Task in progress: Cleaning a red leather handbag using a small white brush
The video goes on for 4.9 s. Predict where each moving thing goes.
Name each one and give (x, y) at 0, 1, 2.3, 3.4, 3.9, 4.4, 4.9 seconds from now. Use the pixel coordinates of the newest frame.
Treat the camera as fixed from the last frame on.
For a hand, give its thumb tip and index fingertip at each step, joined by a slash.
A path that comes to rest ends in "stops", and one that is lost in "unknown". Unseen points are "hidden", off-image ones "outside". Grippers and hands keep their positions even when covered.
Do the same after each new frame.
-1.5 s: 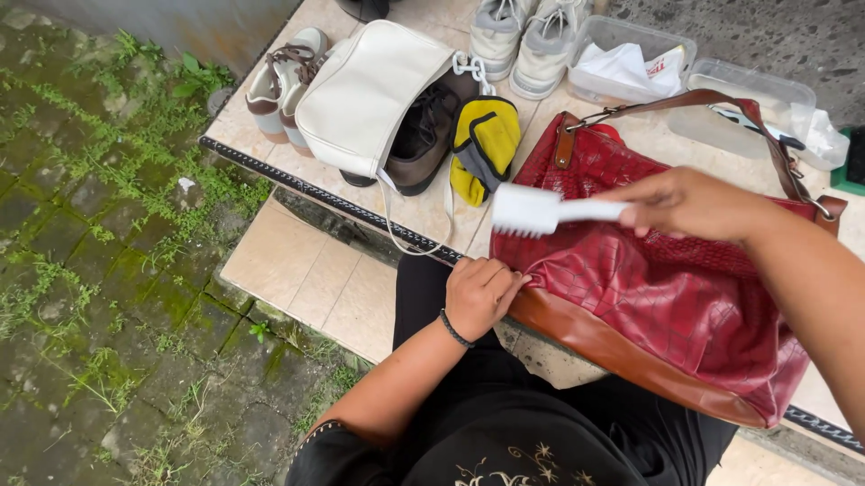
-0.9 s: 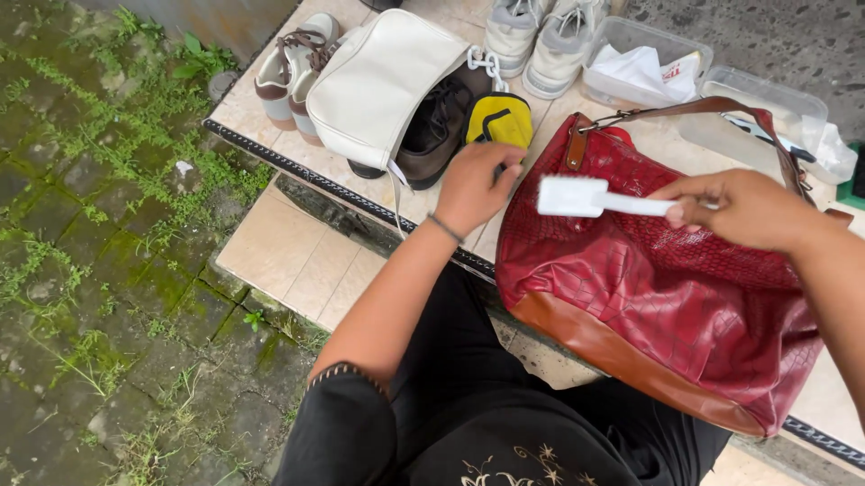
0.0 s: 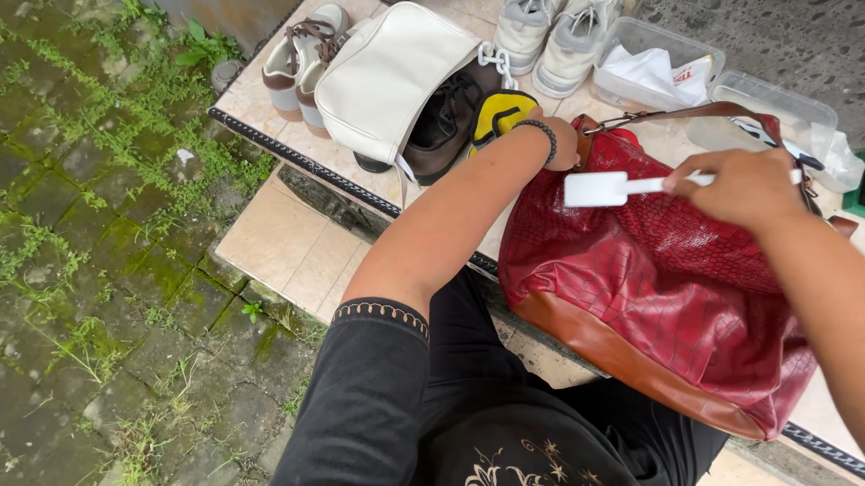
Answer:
small white brush: (631, 186) (590, 206) (601, 212) (646, 176) (660, 229) (648, 260) (656, 274)
left hand: (581, 157)/(555, 162) (595, 147)/(573, 148) (598, 137)/(570, 142) (587, 145)/(558, 153) (586, 147)/(554, 159) (580, 155)/(544, 170) (581, 164)/(544, 176)
right hand: (664, 183)/(669, 193) (618, 194)/(626, 195) (624, 211)/(640, 217) (674, 180)/(679, 190) (708, 240)/(698, 239) (693, 269)/(688, 272) (693, 282)/(691, 285)

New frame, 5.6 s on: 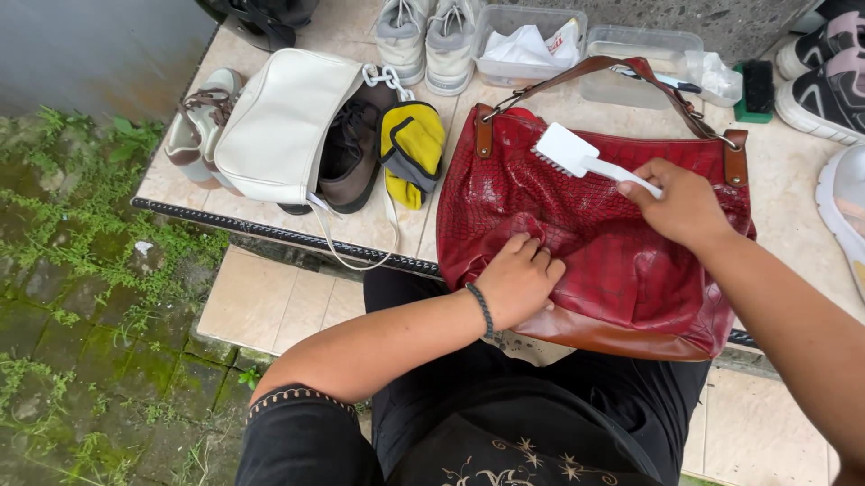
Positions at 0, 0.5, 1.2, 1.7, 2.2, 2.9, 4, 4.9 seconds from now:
small white brush: (595, 165) (608, 154) (600, 249) (614, 211) (652, 202) (699, 188) (779, 242) (758, 225)
left hand: (549, 308)/(551, 268) (562, 300)/(559, 275) (568, 130)/(562, 123) (567, 115)/(562, 108) (594, 308)/(568, 274) (599, 308)/(604, 305) (689, 286)/(659, 275) (657, 273)/(641, 268)
right hand: (624, 186)/(634, 186) (630, 178)/(641, 180) (631, 259)/(617, 243) (641, 218)/(639, 203) (679, 207)/(680, 197) (738, 192)/(737, 186) (812, 260)/(787, 247) (760, 239)/(759, 220)

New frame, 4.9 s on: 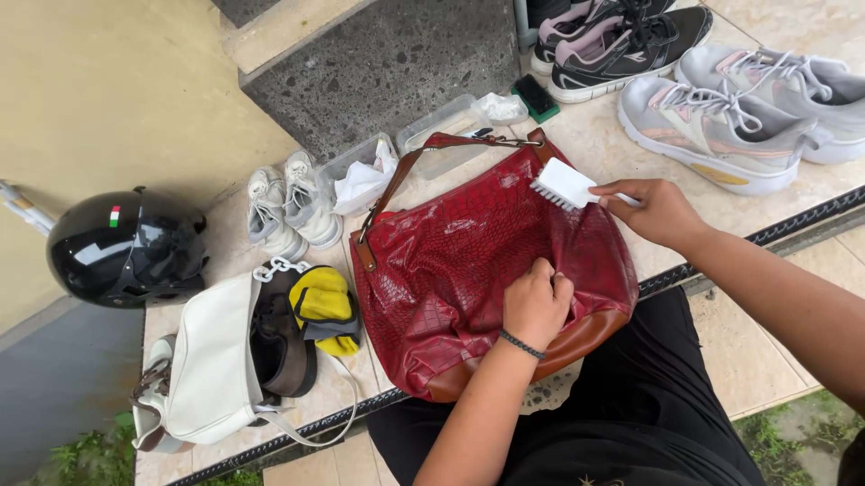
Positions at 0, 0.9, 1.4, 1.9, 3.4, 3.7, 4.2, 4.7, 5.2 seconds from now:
small white brush: (595, 194) (592, 199) (641, 243) (625, 253) (618, 180) (623, 242) (643, 254) (642, 245) (621, 158)
left hand: (560, 276)/(551, 278) (559, 273)/(553, 278) (559, 276)/(551, 277) (557, 277)/(551, 277) (552, 273)/(548, 274) (554, 272)/(548, 274) (552, 274)/(548, 278) (551, 276)/(548, 278) (624, 324)/(566, 266)
right hand: (604, 203)/(593, 190) (599, 205)/(592, 198) (652, 243)/(656, 245) (635, 253)/(640, 256) (626, 186)/(635, 184) (635, 235)/(636, 239) (660, 247)/(662, 249) (661, 242)/(657, 244) (626, 159)/(637, 161)

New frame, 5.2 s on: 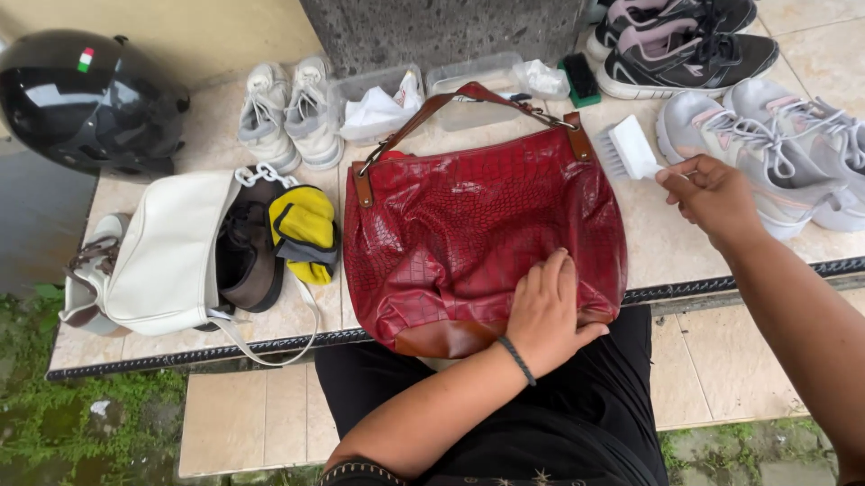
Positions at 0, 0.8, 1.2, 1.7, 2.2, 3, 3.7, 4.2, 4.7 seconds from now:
small white brush: (654, 171) (596, 196) (592, 221) (604, 231) (606, 247) (564, 208) (577, 244) (579, 250) (561, 235)
left hand: (607, 330)/(570, 260) (605, 324)/(619, 301) (608, 327)/(618, 300) (523, 307)/(511, 291) (515, 304)/(511, 293) (448, 251)/(417, 233) (476, 238)/(445, 235) (460, 223)/(452, 232) (456, 209)/(450, 221)
right hand: (658, 174)/(667, 179) (597, 203)/(602, 193) (595, 225)/(599, 219) (608, 238)/(609, 233) (612, 250)/(613, 249) (561, 207)/(570, 206) (583, 249)/(584, 244) (584, 256)/(583, 252) (561, 241)/(562, 236)

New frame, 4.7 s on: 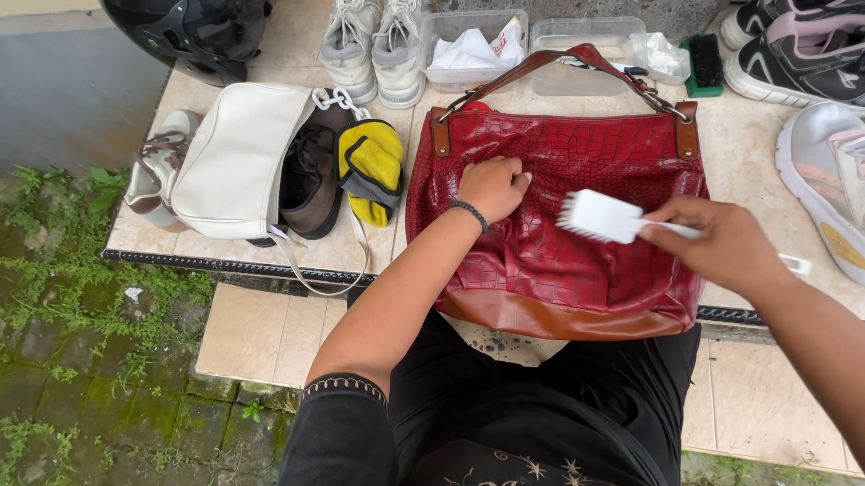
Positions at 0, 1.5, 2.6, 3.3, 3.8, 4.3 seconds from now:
small white brush: (643, 225) (573, 208) (578, 230) (519, 245) (565, 207) (586, 217)
red leather handbag: (556, 221) (566, 224) (574, 220) (571, 218) (573, 218) (565, 221)
left hand: (527, 175)/(516, 186) (509, 175)/(514, 167) (484, 201)/(456, 155) (466, 199)/(456, 158) (466, 203)/(455, 156) (459, 200)/(459, 170)
right hand: (643, 231)/(643, 227) (575, 218)/(573, 202) (584, 237)/(579, 227) (524, 253)/(521, 242) (562, 212)/(568, 198) (589, 227)/(589, 216)

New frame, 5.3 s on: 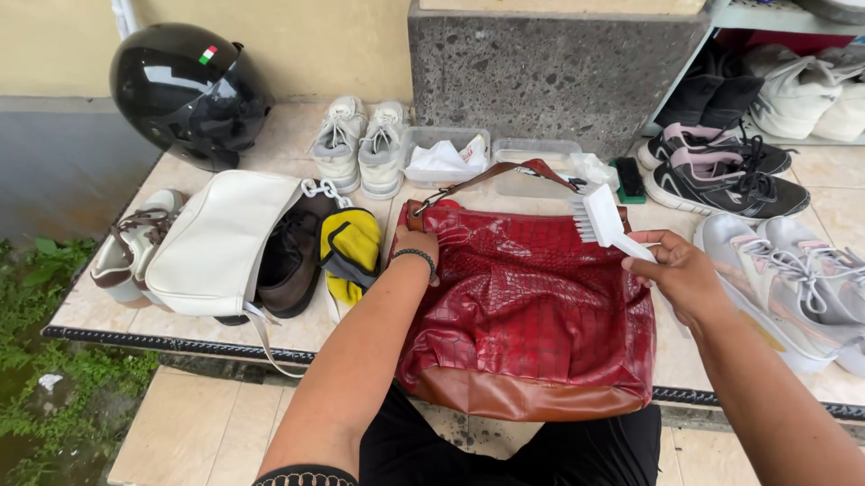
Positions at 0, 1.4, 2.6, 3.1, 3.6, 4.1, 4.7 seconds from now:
small white brush: (620, 239) (637, 209) (572, 159) (586, 147) (588, 234) (553, 213) (588, 219)
left hand: (436, 288)/(425, 256) (461, 211)/(461, 178) (469, 245)/(482, 239) (464, 246)/(479, 235) (469, 246)/(476, 241) (446, 244)/(438, 225) (446, 245)/(445, 218)
right hand: (625, 265)/(629, 241) (645, 231)/(652, 214) (585, 169)/(580, 156) (597, 161)/(598, 146) (587, 237)/(597, 234) (556, 212)/(562, 211) (594, 215)/(594, 220)

